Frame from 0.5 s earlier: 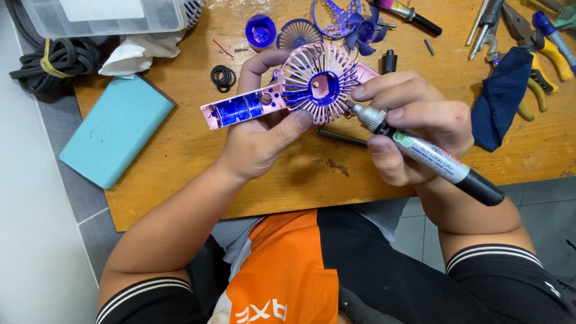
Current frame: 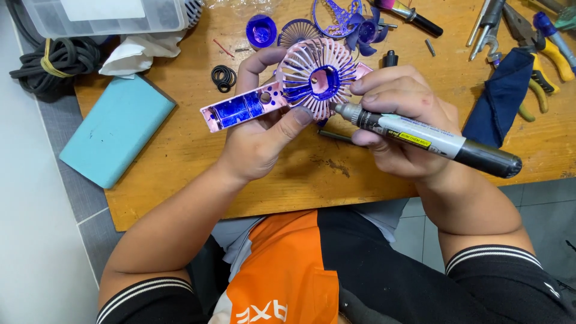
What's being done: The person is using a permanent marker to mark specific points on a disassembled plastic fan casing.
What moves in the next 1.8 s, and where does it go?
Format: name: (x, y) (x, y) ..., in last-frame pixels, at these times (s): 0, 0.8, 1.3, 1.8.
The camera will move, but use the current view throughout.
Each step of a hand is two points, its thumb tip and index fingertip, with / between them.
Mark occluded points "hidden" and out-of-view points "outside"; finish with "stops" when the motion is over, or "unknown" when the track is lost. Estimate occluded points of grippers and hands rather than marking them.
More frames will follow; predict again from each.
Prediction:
black and silver permanent marker: (428, 139) (412, 142) stops
right hand: (355, 138)/(369, 103) (345, 134)/(356, 107) stops

